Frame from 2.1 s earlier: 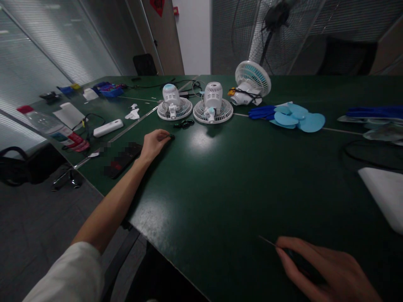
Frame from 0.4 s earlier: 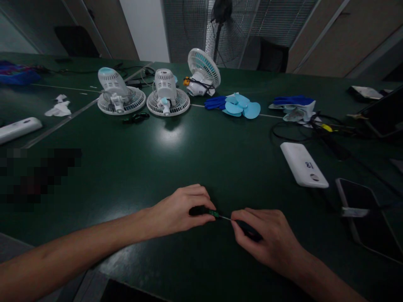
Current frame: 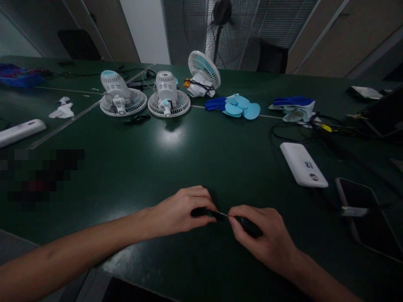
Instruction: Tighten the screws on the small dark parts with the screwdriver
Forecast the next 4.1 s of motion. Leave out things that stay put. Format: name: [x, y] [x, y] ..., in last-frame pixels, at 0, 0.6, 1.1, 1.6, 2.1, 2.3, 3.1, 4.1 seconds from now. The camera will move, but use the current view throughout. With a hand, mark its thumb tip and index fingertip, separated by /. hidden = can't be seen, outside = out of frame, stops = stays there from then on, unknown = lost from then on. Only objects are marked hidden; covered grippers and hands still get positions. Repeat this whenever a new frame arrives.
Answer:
small dark part with green circuit board: [208, 213] [209, 214] [205, 202] [172, 159] [126, 135] stops
left hand: [214, 224]/[219, 216] [215, 223]/[219, 215] [208, 210]/[212, 201] [171, 164]/[172, 159] [127, 139]/[125, 135] [117, 135]/[120, 135] unknown
right hand: [235, 220]/[231, 222] [229, 218]/[223, 215] [237, 220]/[231, 219] [237, 223]/[230, 219] [237, 226]/[231, 221] [238, 225]/[233, 223] stops

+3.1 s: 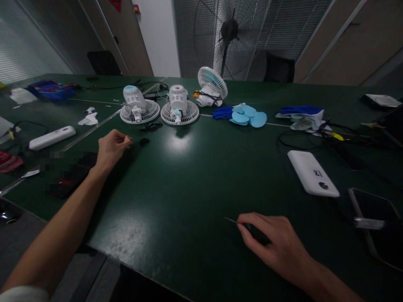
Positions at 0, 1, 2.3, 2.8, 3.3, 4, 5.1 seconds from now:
small dark part with green circuit board: [143, 142] [143, 142] [143, 142] [143, 142] [143, 142] [142, 139] [215, 217]

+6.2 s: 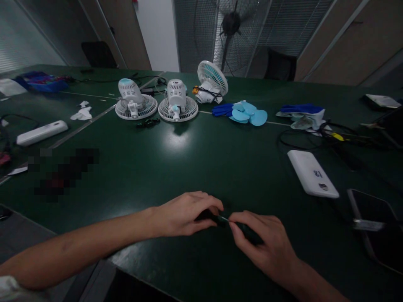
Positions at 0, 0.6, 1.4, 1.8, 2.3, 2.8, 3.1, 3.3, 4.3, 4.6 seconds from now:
dark-handled screwdriver: [246, 231] [262, 220] [261, 225] [260, 225] [261, 228] stops
small dark part with green circuit board: [214, 216] [222, 210] [138, 141] [137, 140] [134, 141] stops
left hand: [215, 227]/[223, 215] [216, 233]/[234, 217] [141, 144]/[144, 137] [141, 141]/[145, 139] [133, 135]/[139, 131] [135, 135]/[137, 129] [135, 135]/[135, 130] [133, 137]/[133, 132] [131, 141]/[128, 139] [132, 141]/[129, 140]
right hand: [237, 226]/[232, 227] [250, 216]/[246, 214] [249, 222]/[244, 217] [248, 221]/[244, 218] [248, 225]/[244, 222] [248, 224]/[243, 223] [248, 224]/[242, 221] [248, 225]/[241, 222] [246, 227]/[240, 223] [246, 227]/[240, 224]

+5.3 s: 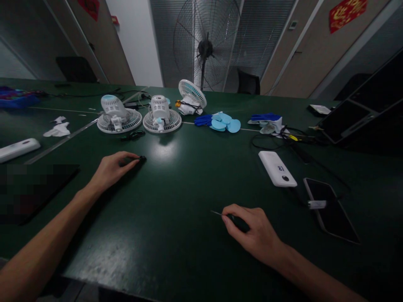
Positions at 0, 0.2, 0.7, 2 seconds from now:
small dark part with green circuit board: [138, 159] [137, 159] [138, 158] [204, 216]
left hand: [140, 163]/[138, 158] [138, 159]/[136, 155] [139, 159]/[139, 156] [200, 222]/[209, 219]

